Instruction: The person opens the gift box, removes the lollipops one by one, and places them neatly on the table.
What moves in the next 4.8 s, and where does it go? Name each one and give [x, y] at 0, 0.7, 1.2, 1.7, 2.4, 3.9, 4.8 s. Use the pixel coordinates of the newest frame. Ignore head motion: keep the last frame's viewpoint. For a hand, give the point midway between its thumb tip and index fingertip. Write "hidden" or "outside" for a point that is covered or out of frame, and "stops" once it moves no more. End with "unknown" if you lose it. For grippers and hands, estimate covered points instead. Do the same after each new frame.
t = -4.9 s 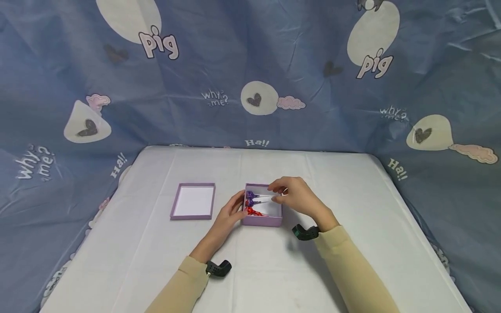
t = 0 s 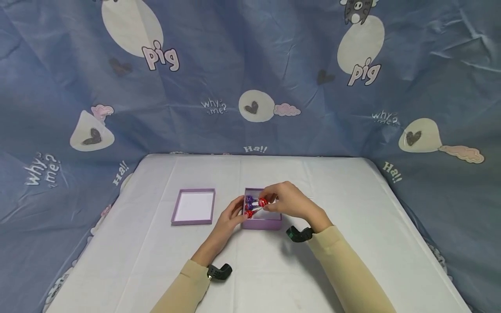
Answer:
red lollipop: [263, 203] [272, 200] [279, 199] [285, 202] [291, 208] [300, 217] [300, 216]
right hand: [257, 204] [267, 202] [273, 202] [280, 205] [286, 210] [294, 221] [293, 220]

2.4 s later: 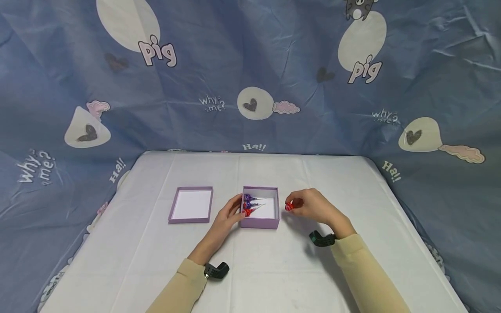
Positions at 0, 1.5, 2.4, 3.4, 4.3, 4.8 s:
red lollipop: [289, 207] [298, 216] stops
right hand: [284, 209] [293, 220] [292, 219] [290, 215] [290, 206] [275, 201]

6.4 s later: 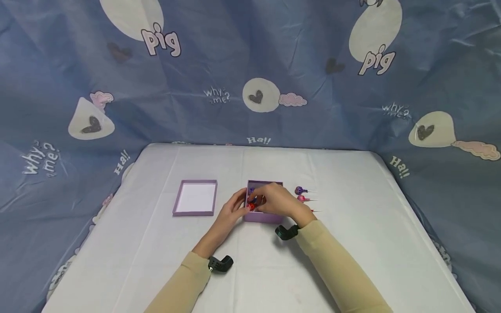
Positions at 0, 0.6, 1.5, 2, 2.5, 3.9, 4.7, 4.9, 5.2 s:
red lollipop: [251, 207] [251, 207] [252, 206] [251, 205] [254, 203] [263, 197] [281, 197] [285, 197] [294, 196]
right hand: [247, 206] [246, 208] [245, 208] [246, 205] [249, 204] [258, 198] [277, 199] [280, 198] [289, 198]

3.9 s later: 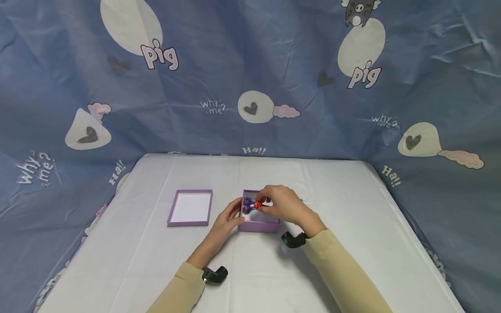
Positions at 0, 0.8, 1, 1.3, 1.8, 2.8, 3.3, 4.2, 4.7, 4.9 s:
red lollipop: [258, 205] [276, 205] [280, 205] [288, 204] [295, 211] [299, 227] [298, 230] stops
right hand: [253, 206] [271, 207] [275, 206] [284, 206] [291, 212] [294, 228] [293, 232] [294, 231] [290, 217] [282, 214]

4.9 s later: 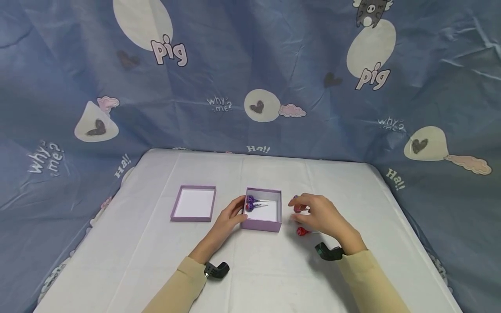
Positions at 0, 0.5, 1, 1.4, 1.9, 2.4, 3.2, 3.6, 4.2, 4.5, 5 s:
pink lollipop: hidden hidden hidden hidden hidden hidden [251, 216] [251, 212] [254, 207] [259, 202] [266, 197]
right hand: [286, 213] [272, 208] [258, 209] [249, 212] [245, 215] [244, 218] [244, 218] [246, 214] [249, 208] [254, 203] [260, 198]

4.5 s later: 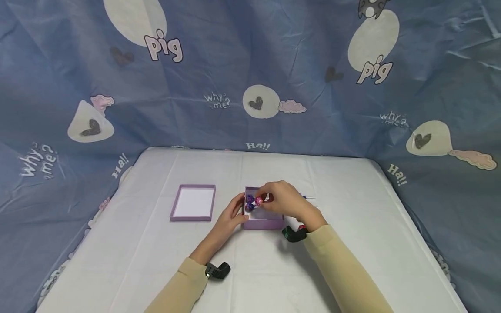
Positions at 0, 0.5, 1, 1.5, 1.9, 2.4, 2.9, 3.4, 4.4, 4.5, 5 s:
pink lollipop: [259, 201] [265, 196] [276, 190] [289, 189] [302, 187] [313, 191] [319, 194] [320, 197] [320, 198] hidden hidden
right hand: [254, 202] [260, 197] [270, 192] [284, 191] [295, 189] [306, 192] [311, 194] [314, 199] [312, 193] [309, 192] [293, 193]

